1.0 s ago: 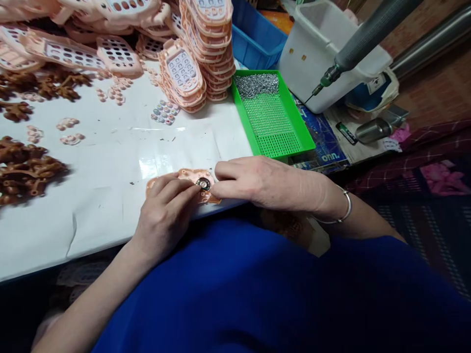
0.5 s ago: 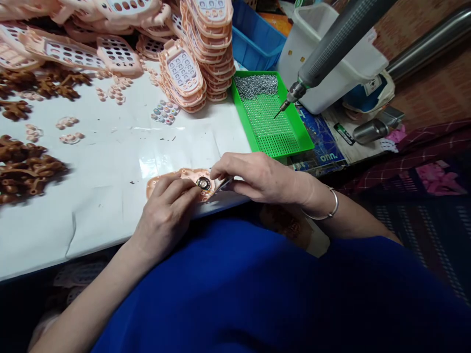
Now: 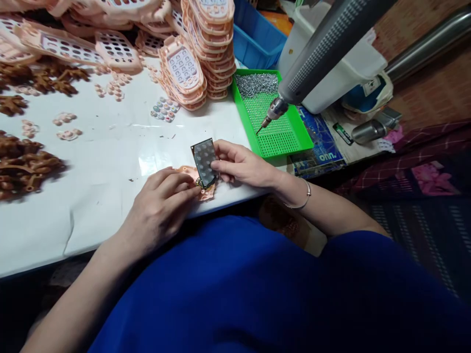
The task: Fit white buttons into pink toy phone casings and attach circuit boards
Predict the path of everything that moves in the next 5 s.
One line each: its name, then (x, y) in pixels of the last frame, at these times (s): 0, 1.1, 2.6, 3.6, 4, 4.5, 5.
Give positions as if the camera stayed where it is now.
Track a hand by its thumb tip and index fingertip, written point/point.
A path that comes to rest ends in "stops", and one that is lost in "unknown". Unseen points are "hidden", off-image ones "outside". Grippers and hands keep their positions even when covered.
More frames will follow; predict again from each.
green circuit board: (205, 163) (189, 165) (189, 169) (189, 167) (185, 171) (181, 182) (188, 185)
left hand: (193, 198)/(201, 192) (189, 198)/(200, 192) (187, 198)/(197, 193) (189, 197)/(195, 192) (187, 199)/(198, 193) (161, 202)/(151, 164) (169, 203)/(139, 156)
right hand: (209, 166)/(208, 161) (196, 162)/(179, 155) (195, 165)/(181, 158) (198, 163)/(185, 156) (189, 164)/(181, 162) (180, 174)/(169, 168) (186, 176)/(174, 174)

